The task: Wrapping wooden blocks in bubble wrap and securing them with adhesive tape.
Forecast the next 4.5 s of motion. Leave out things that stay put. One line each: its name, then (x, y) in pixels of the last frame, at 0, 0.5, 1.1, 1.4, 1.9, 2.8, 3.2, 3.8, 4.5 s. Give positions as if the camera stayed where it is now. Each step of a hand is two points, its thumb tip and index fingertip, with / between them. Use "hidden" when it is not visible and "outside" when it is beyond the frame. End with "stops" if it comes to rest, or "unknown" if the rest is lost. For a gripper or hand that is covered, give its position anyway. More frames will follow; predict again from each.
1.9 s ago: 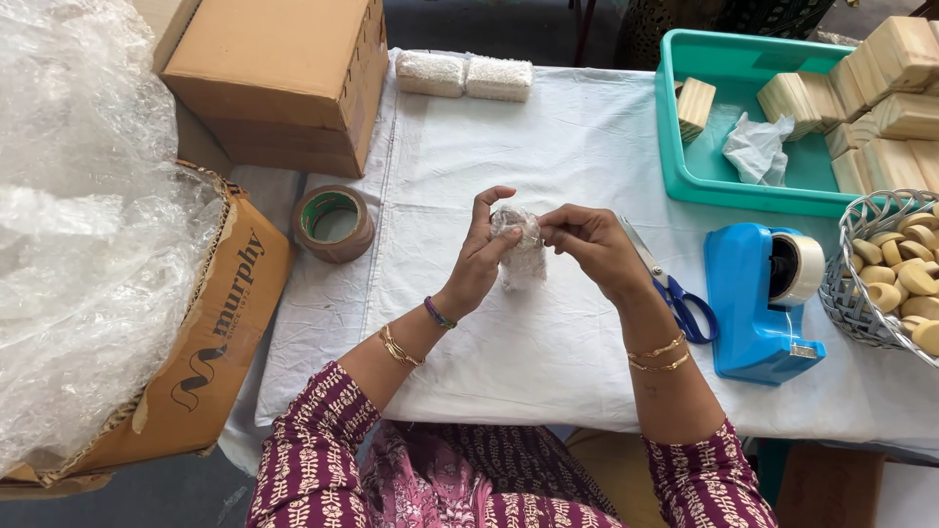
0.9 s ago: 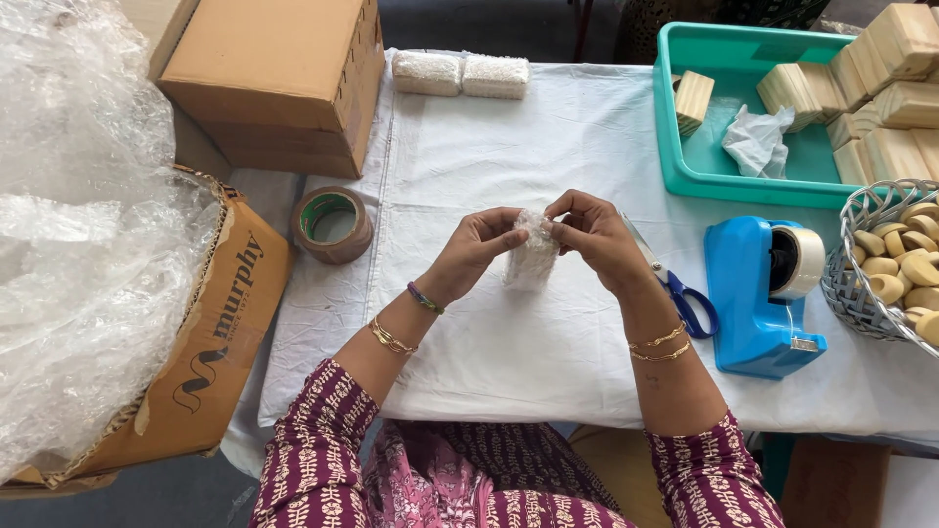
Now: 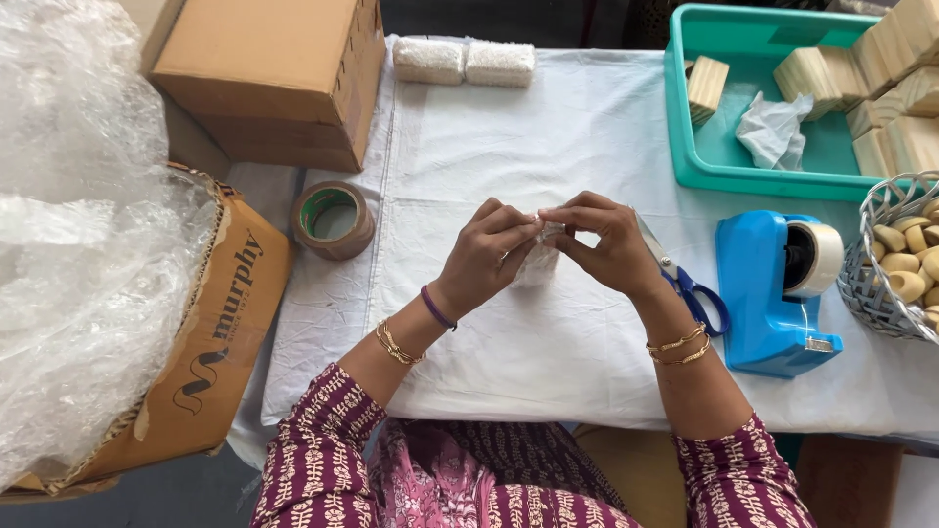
bubble-wrapped wooden block: (537, 252) (536, 252) (535, 251) (537, 252) (511, 223) (511, 216) (513, 220) (512, 216) (521, 221)
left hand: (535, 239)/(543, 225) (527, 220)/(521, 176) (551, 261)/(553, 228) (560, 263)/(557, 230) (521, 222)/(517, 193) (524, 219)/(519, 190) (525, 224)/(517, 191) (532, 225)/(524, 190) (537, 243)/(533, 197)
right hand: (546, 241)/(538, 213) (551, 245)/(545, 236) (561, 267)/(554, 251) (551, 251)/(560, 232) (828, 309)/(834, 306) (829, 354)/(829, 359) (775, 385)/(777, 382) (526, 226)/(524, 217) (533, 224)/(555, 228)

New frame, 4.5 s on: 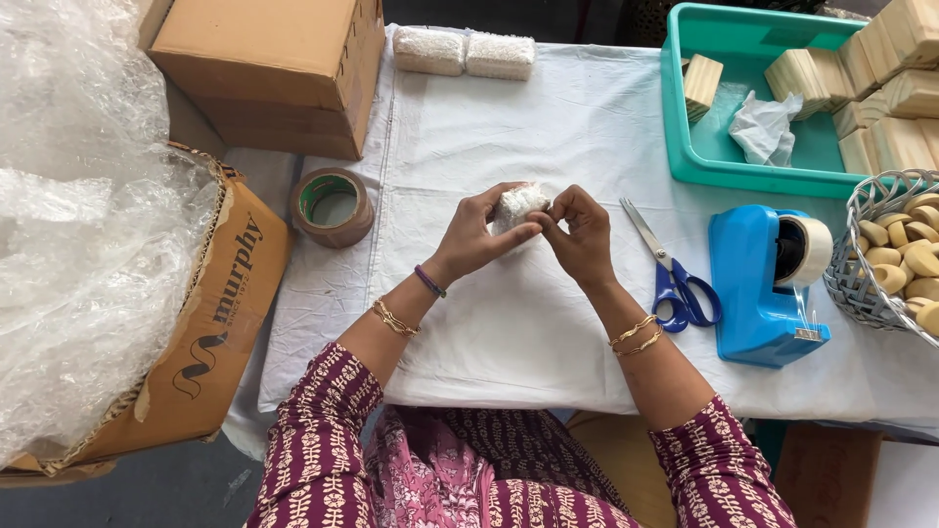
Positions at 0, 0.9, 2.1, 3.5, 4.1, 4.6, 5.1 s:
bubble-wrapped wooden block: (521, 211) (513, 208) (508, 196) (532, 215) stops
left hand: (537, 233)/(534, 188) (494, 186)/(509, 177) (516, 201)/(515, 186) (510, 218)/(497, 186) (520, 246)/(516, 196) (515, 239)/(511, 198) (520, 251)/(511, 187)
right hand: (532, 215)/(554, 219) (516, 246)/(532, 177) (525, 234)/(535, 184) (559, 213)/(562, 204) (559, 199)/(568, 225) (544, 247)/(555, 206) (545, 245)/(558, 194)

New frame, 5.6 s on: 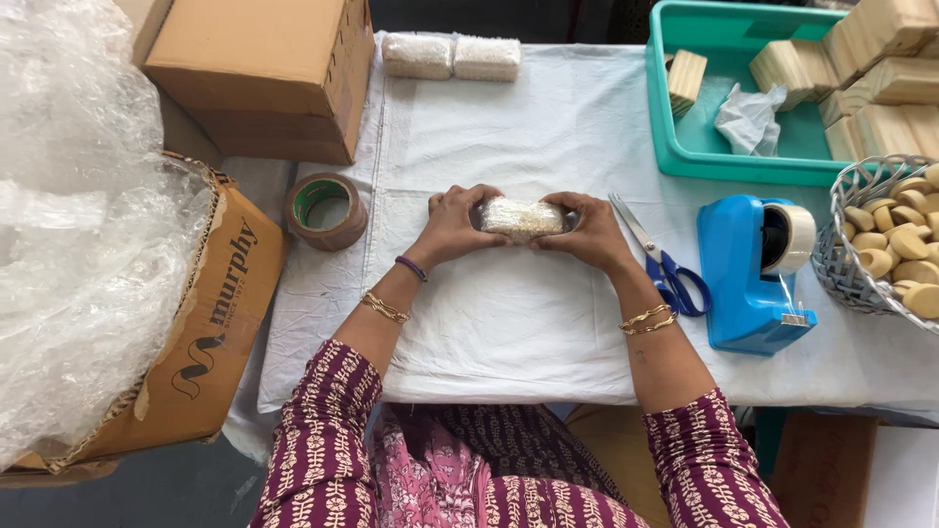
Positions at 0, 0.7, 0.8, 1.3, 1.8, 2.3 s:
left hand: (510, 250)/(496, 204) (510, 225)/(507, 200) (512, 231)/(512, 199) (511, 230)/(514, 198) (498, 225)/(505, 214) (511, 231)/(513, 219)
right hand: (534, 250)/(541, 205) (526, 253)/(533, 205) (525, 252)/(533, 203) (519, 257)/(532, 207) (518, 258)/(529, 209) (515, 249)/(520, 215)

